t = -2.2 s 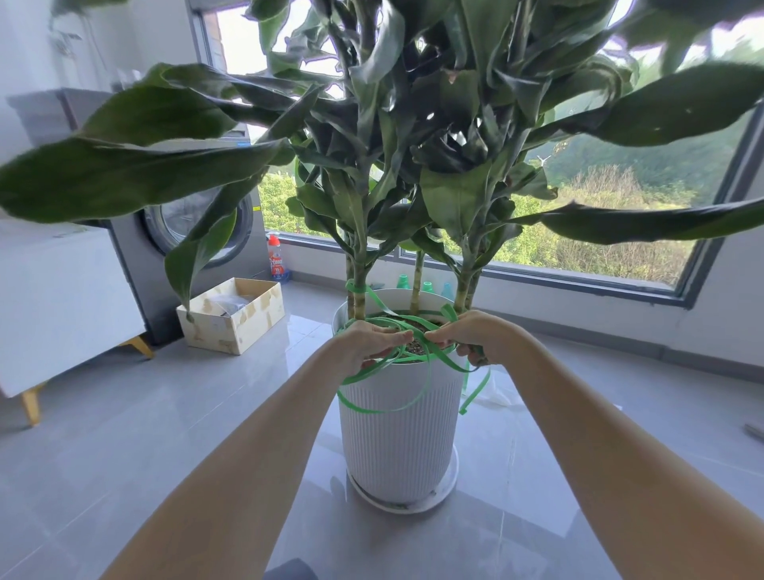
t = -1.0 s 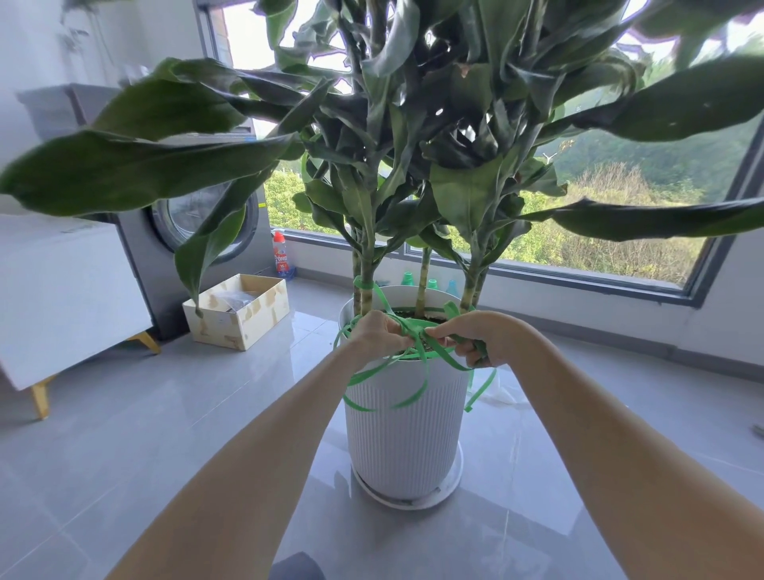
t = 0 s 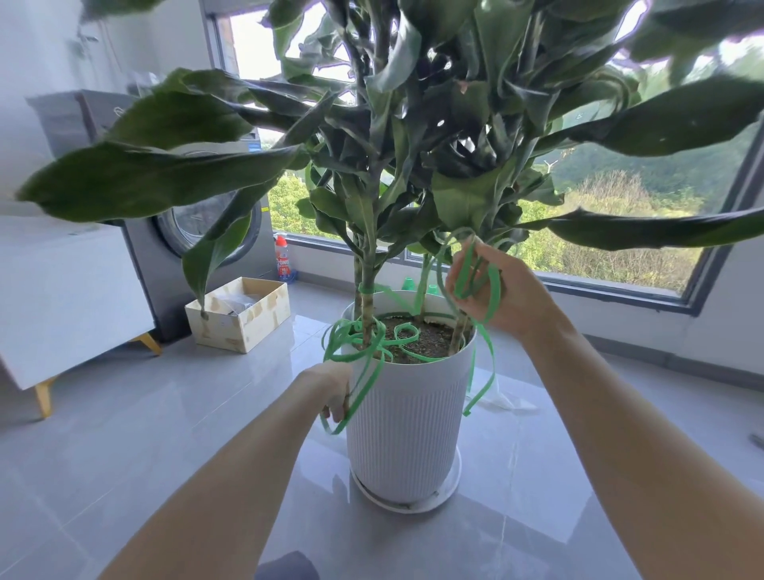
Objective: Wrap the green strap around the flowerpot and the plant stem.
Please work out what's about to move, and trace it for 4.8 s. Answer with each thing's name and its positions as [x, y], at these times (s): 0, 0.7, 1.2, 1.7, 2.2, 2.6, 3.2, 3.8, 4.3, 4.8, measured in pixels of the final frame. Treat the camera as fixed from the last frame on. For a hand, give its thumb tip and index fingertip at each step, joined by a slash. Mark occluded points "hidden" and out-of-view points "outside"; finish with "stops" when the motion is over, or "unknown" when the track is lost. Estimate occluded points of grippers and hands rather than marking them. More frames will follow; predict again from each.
long green plastic strap: [380, 340] [381, 341] [383, 341] [383, 339] [382, 340] [384, 337] [417, 334] [438, 315] stops
left hand: [341, 419]/[341, 409] [360, 297]/[352, 292] [371, 285]/[371, 289] [371, 284]/[364, 278] [370, 286]/[365, 278] [369, 283]/[371, 286] [428, 296]/[429, 293] [427, 285]/[427, 298] [429, 285]/[428, 285] [433, 283]/[431, 285]
right hand: [462, 246]/[459, 249] [483, 394]/[491, 400] [442, 356]/[446, 350] [479, 298]/[480, 303] [396, 326]/[397, 340] [465, 296]/[448, 312] [467, 312]/[473, 320] [487, 297]/[466, 290] [472, 304]/[452, 299] [468, 299]/[463, 298]

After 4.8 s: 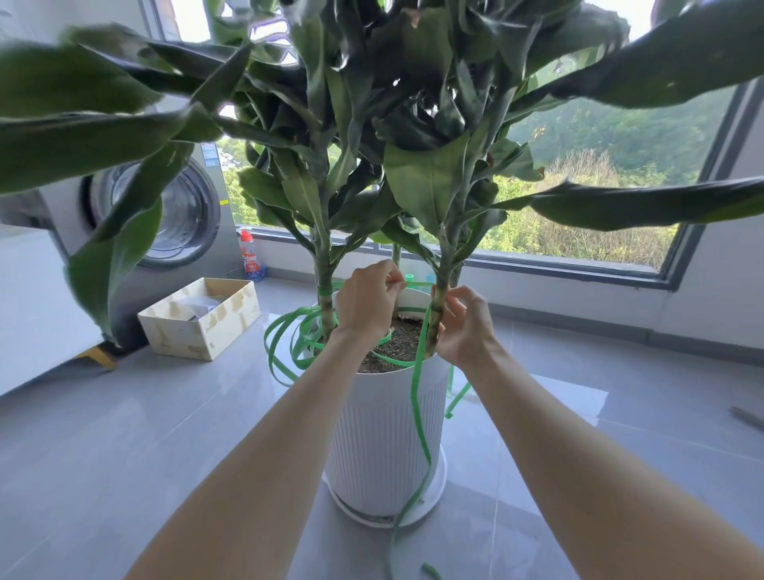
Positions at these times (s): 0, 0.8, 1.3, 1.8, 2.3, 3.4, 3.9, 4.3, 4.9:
long green plastic strap: [406, 311] [425, 320] [393, 338] [384, 349] [409, 364] [353, 367] [354, 367] [353, 365] [376, 345]
left hand: [401, 278]/[400, 280] [416, 278]/[417, 276] [377, 294]/[383, 287] [368, 332]/[377, 319] [424, 378]/[437, 344] [348, 451]/[304, 470] [299, 502]/[254, 504] [326, 474]/[275, 463] [370, 375]/[372, 372]
right hand: [442, 294]/[436, 294] [481, 274]/[482, 273] [462, 303]/[457, 326] [474, 334]/[463, 343] [499, 339]/[517, 344] [457, 370]/[456, 374] [433, 394]/[438, 395] [439, 402]/[424, 411] [454, 388]/[465, 356]

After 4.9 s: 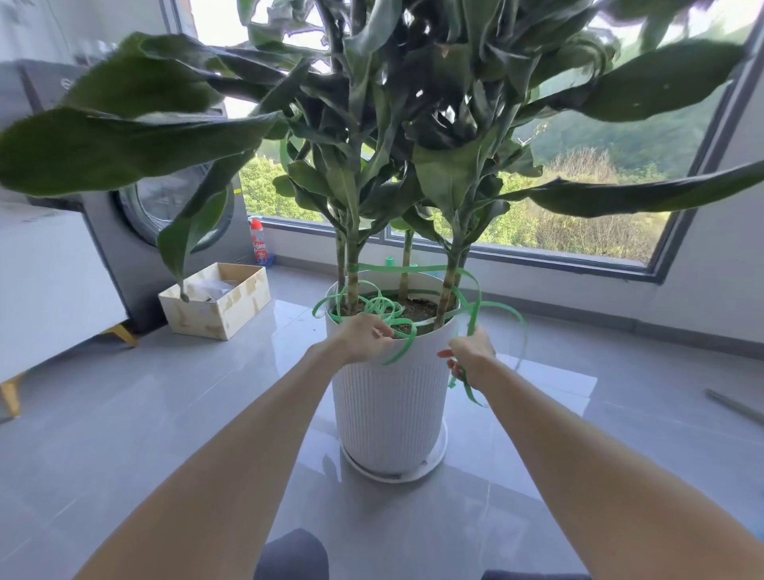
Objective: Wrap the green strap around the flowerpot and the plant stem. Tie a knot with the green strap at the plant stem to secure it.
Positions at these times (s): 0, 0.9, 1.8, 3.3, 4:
left hand: [391, 337]/[391, 337] [403, 329]/[411, 321] [384, 322]/[392, 317] [353, 261]/[351, 261] [352, 261]/[351, 264]
right hand: [460, 353]/[469, 328] [444, 324]/[440, 319] [446, 320]/[447, 333] [458, 271]/[456, 262] [459, 273]/[459, 266]

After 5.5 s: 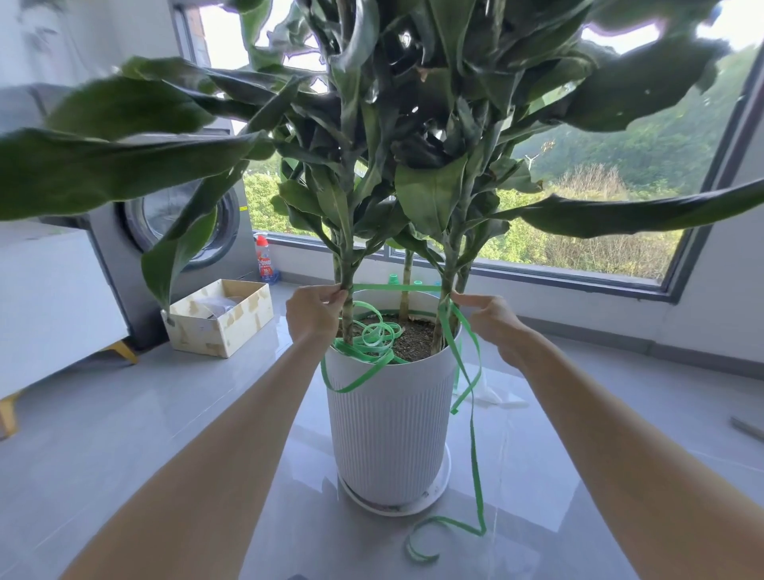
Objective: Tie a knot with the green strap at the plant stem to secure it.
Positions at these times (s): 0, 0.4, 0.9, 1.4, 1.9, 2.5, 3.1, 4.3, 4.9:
long green plastic strap: [380, 337] [379, 337] [381, 337] [397, 355] [382, 337] [380, 338] [376, 339] stops
left hand: [343, 286]/[335, 282] [341, 286]/[333, 281] [376, 286]/[383, 306] [426, 307]/[426, 316] [371, 301]/[373, 311] [356, 298]/[351, 302] [349, 292]/[349, 298] [348, 309]/[337, 304] [346, 297]/[348, 301]
right hand: [484, 331]/[448, 296] [481, 330]/[450, 295] [482, 334]/[449, 294] [486, 330]/[450, 292] [478, 331]/[451, 293] [468, 335]/[451, 293] [453, 325]/[450, 292] [429, 352]/[442, 343] [384, 299]/[376, 294]

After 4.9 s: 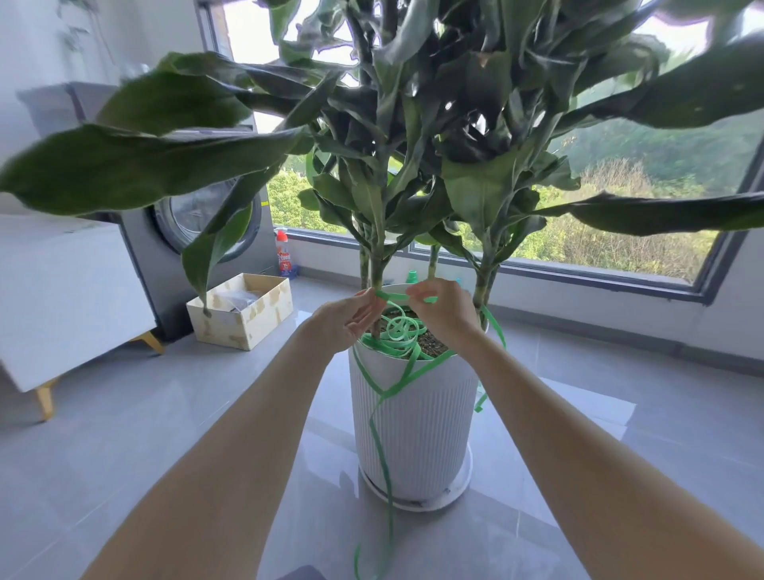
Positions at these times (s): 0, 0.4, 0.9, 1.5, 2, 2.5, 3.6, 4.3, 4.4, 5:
left hand: [377, 292]/[379, 296] [375, 283]/[376, 282] [373, 275]/[366, 273] [380, 278]/[372, 273] [378, 274]/[375, 272] [384, 273]/[376, 275] [381, 272]/[376, 279] [387, 266]/[378, 283] [386, 266]/[375, 287] [385, 268]/[378, 275]
right hand: [415, 295]/[406, 289] [392, 288]/[394, 285] [398, 277]/[396, 278] [393, 284]/[400, 278] [408, 277]/[399, 274] [415, 275]/[400, 272] [421, 283]/[400, 275] [408, 290]/[393, 279] [406, 289]/[389, 278] [394, 278]/[394, 274]

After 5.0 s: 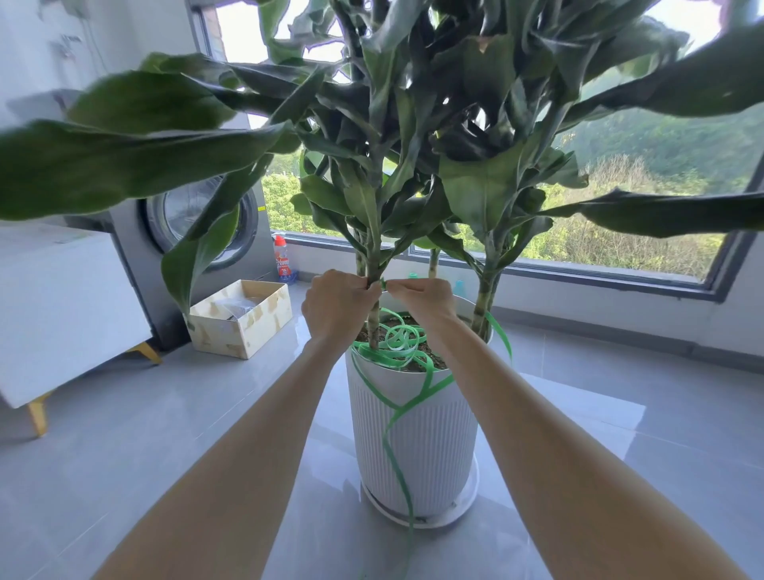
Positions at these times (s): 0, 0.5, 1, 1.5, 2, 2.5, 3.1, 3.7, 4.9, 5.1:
left hand: [381, 275]/[374, 283] [378, 278]/[372, 300] [374, 279]/[366, 276] [365, 284]/[361, 276] [347, 288]/[356, 295] [368, 296]/[369, 299] [373, 291]/[368, 299] [361, 282]/[359, 275] stops
right hand: [391, 285]/[391, 281] [390, 283]/[390, 281] [386, 286]/[385, 284] [407, 313]/[384, 294] [430, 313]/[379, 281] [440, 316]/[386, 283] [436, 317]/[380, 282] [434, 314]/[380, 283] [392, 432]/[401, 459] [437, 465]/[467, 492]

